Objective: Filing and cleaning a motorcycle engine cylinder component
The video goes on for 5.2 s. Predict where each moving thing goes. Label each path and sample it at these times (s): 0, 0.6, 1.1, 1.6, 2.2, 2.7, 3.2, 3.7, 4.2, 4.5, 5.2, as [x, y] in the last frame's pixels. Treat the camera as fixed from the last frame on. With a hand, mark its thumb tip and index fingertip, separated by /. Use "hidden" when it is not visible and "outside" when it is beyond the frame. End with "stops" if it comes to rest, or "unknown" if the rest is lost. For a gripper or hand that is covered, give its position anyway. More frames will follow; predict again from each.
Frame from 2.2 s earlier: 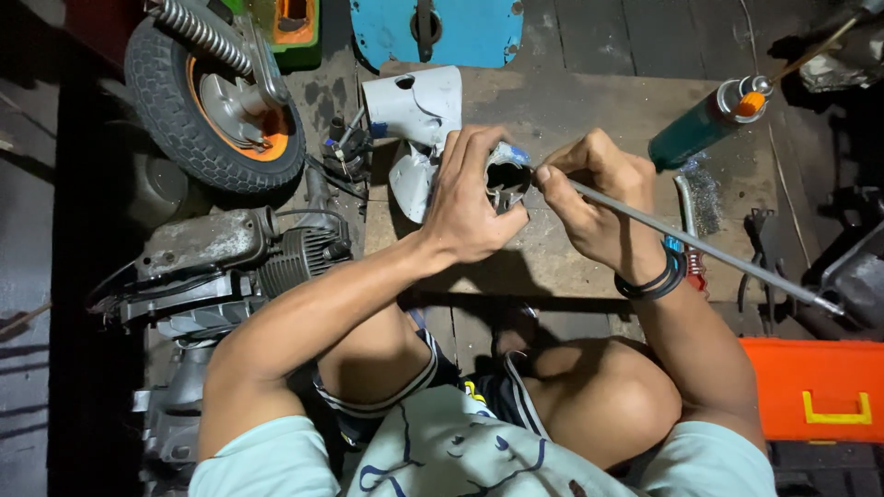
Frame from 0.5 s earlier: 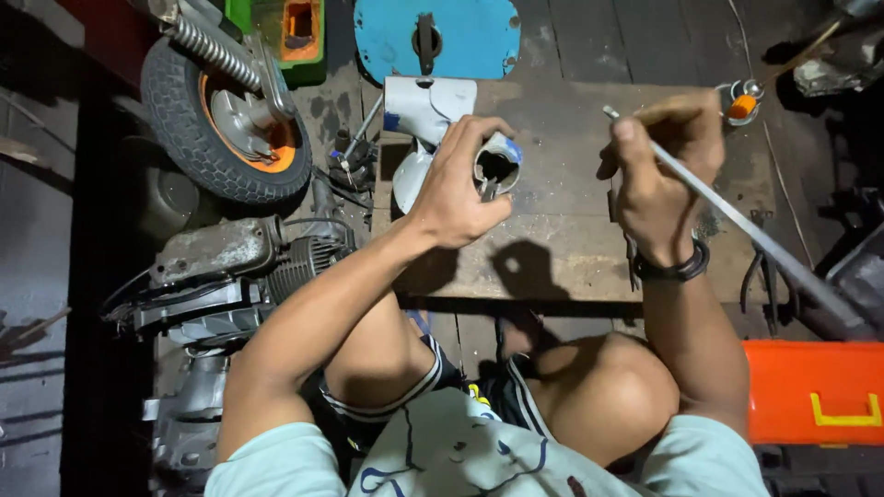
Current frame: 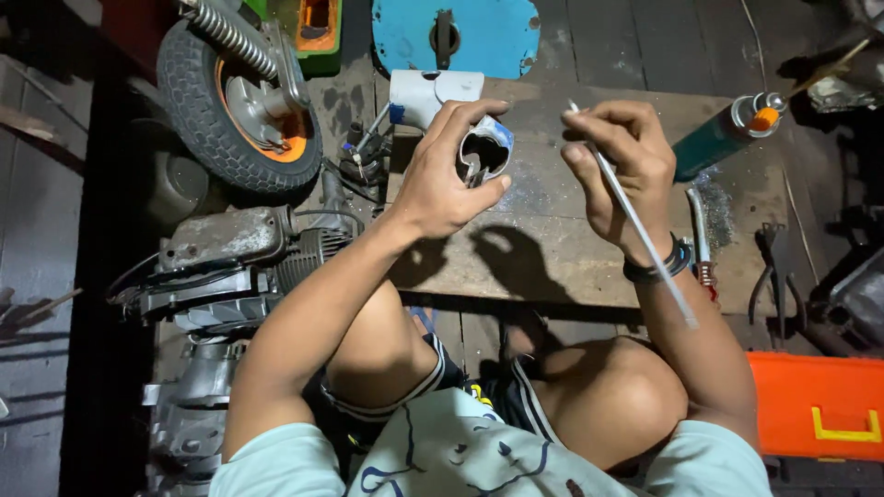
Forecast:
white-painted metal handlebar housing: [442, 105] [434, 100] [437, 94] [440, 123] [405, 126] [396, 126] [404, 130] [411, 131] [416, 134] stops
long thin metal file: [631, 214] [613, 53] [640, 209] [585, 186] [578, 181] [615, 115] [621, 167] [614, 187] [617, 205] [623, 218] [627, 194]
left hand: [505, 186]/[505, 109] [490, 191]/[488, 120] [465, 174]/[468, 111] [471, 154]/[458, 100] [379, 119]/[413, 80] [374, 117]/[395, 81] [401, 141]/[419, 112] [413, 145]/[436, 132] [417, 150]/[439, 134] [423, 152]/[442, 137] [428, 155]/[447, 138]
right hand: [574, 142]/[570, 115] [586, 131]/[574, 131] [565, 161]/[575, 157] [548, 146]/[552, 129] [541, 140]/[541, 114] [519, 143]/[508, 139] [511, 140]/[490, 136] [498, 161]/[481, 158] [501, 161]/[487, 159] [506, 170]/[490, 163] [503, 163]/[486, 161]

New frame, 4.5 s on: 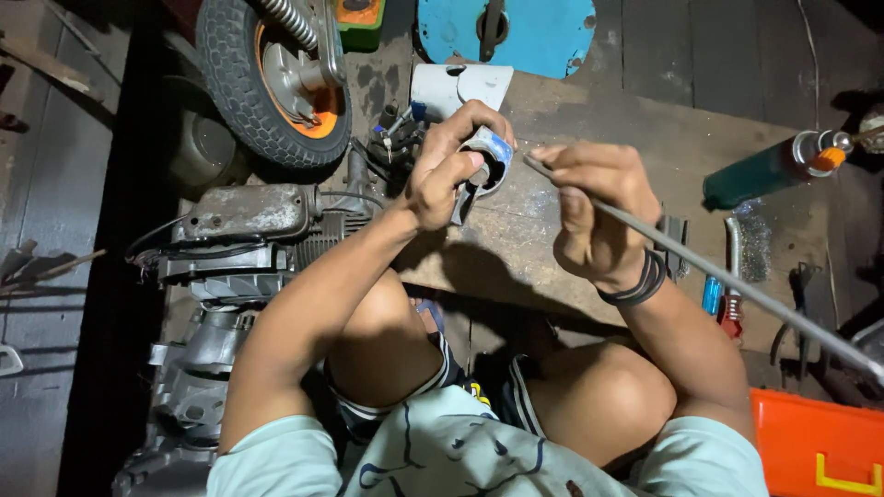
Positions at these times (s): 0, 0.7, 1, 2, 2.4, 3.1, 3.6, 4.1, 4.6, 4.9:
white-painted metal handlebar housing: [478, 137] [482, 136] [481, 136] [448, 109] [470, 130] [537, 108] [546, 126] [530, 130] [510, 124] [519, 132]
long thin metal file: [698, 261] [705, 235] [707, 225] [623, 218] [639, 165] [623, 154] [589, 232] [564, 223] stops
left hand: [482, 158]/[502, 143] [486, 161]/[507, 144] [483, 161]/[505, 145] [490, 166]/[524, 125] [449, 105]/[477, 87] [582, 177]/[580, 174] [571, 219]/[573, 206] [554, 206]/[555, 202] [538, 205]/[537, 200] [552, 213]/[554, 208]
right hand: [573, 191]/[555, 180] [570, 182]/[549, 176] [577, 171]/[556, 168] [588, 149]/[581, 138] [645, 155]/[637, 89] [635, 161]/[620, 151] [606, 237]/[590, 200] [575, 232]/[561, 207] [562, 225]/[548, 202] [569, 224]/[559, 207]

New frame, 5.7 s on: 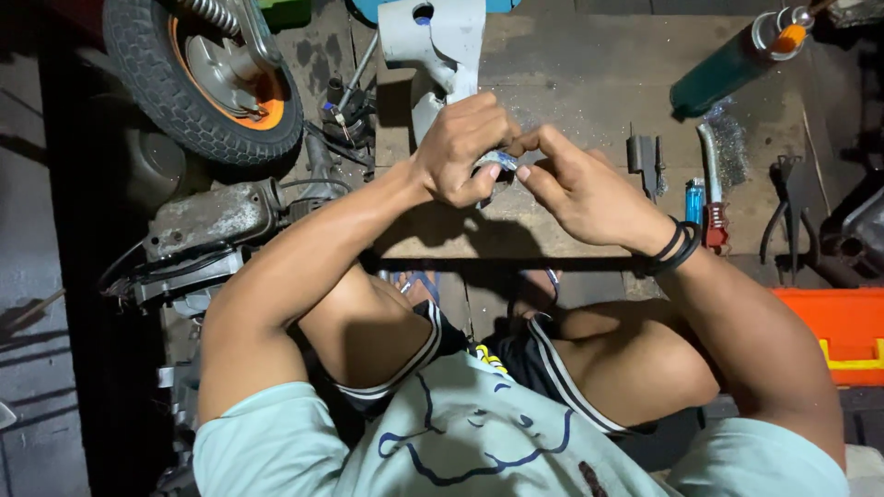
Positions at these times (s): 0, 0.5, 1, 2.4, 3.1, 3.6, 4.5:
white-painted metal handlebar housing: [449, 77] [454, 86] [458, 87] [466, 104] stops
long thin metal file: [515, 167] [517, 172] [529, 174] hidden [544, 190] [544, 193] hidden
left hand: [500, 171]/[500, 155] [511, 182]/[515, 157] [518, 187]/[512, 160] [548, 197]/[538, 159] [549, 142]/[521, 161] [553, 147]/[527, 169] [558, 145]/[535, 169]
right hand: [531, 174]/[515, 155] [531, 177]/[522, 164] [545, 178]/[526, 169] [554, 196]/[548, 173] [551, 192]/[540, 186] [549, 197]/[547, 194] [544, 194]/[542, 179]

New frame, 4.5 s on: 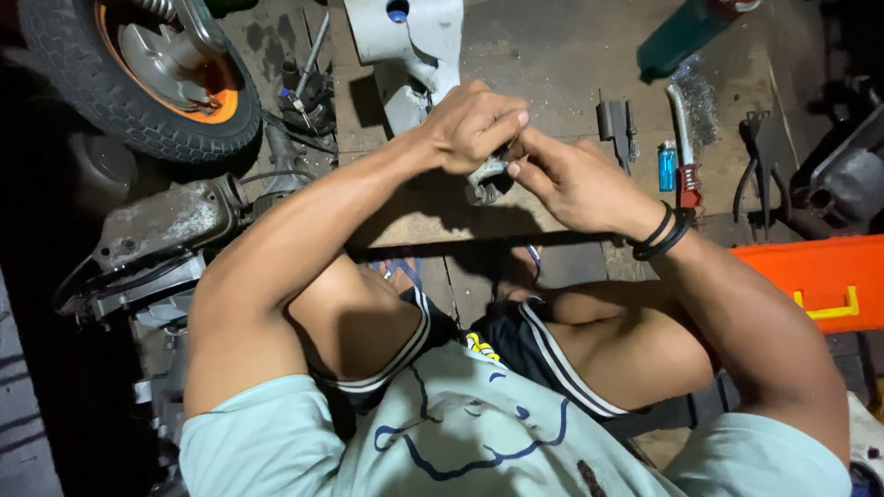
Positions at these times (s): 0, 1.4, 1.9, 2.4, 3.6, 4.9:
long thin metal file: hidden hidden [507, 150] [653, 163] [674, 167] [537, 104]
left hand: [525, 117]/[505, 145] [531, 106]/[503, 135] [523, 103]/[496, 128] [531, 96]/[497, 122] [554, 104]/[511, 121] [537, 90]/[496, 115]
right hand: [515, 170]/[512, 154] [517, 160]/[519, 143] [507, 163]/[535, 142] [522, 158]/[524, 144] [534, 145]/[554, 161] [547, 106]/[544, 108]

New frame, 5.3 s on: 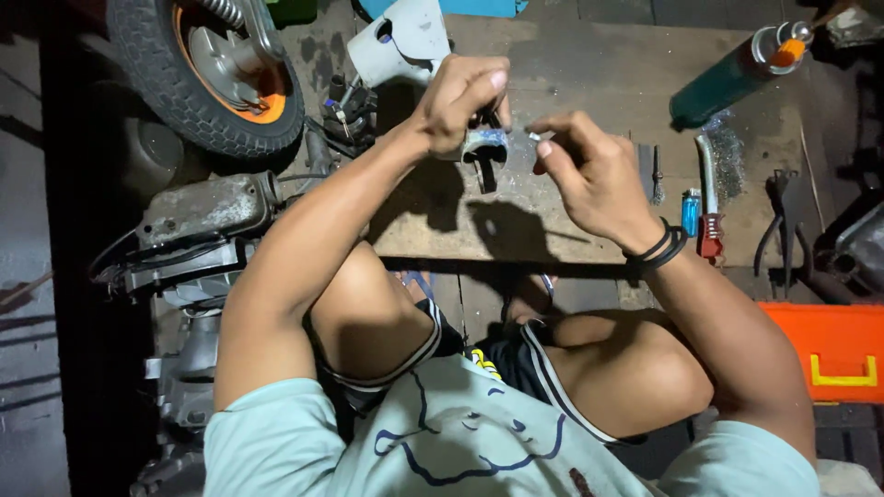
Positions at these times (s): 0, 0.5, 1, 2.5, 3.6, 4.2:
white-painted metal handlebar housing: [418, 64] [408, 70] [420, 72] [453, 73] [436, 69] [431, 74]
long thin metal file: [540, 138] [496, 151] [511, 165] [670, 231] [680, 218] [677, 217]
left hand: [498, 78]/[492, 108] [479, 94]/[486, 121] [510, 101]/[493, 128] [552, 102]/[525, 123] [531, 100]/[511, 120] [523, 101]/[511, 124]
right hand: [541, 143]/[534, 131] [502, 158]/[506, 145] [521, 171]/[513, 156] [560, 156]/[543, 139] [558, 164]/[543, 140] [555, 165]/[538, 141]

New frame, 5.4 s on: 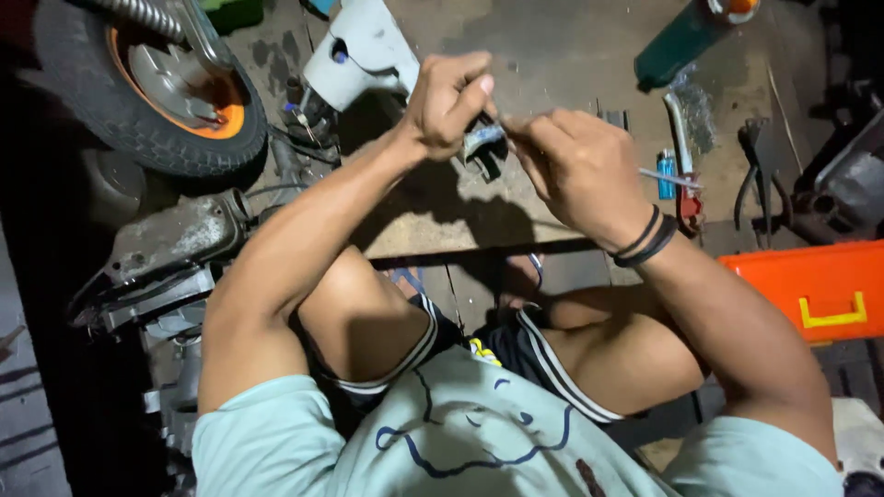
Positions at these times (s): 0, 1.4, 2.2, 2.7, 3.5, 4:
long thin metal file: [649, 174] [651, 189] [657, 192] [653, 195] stops

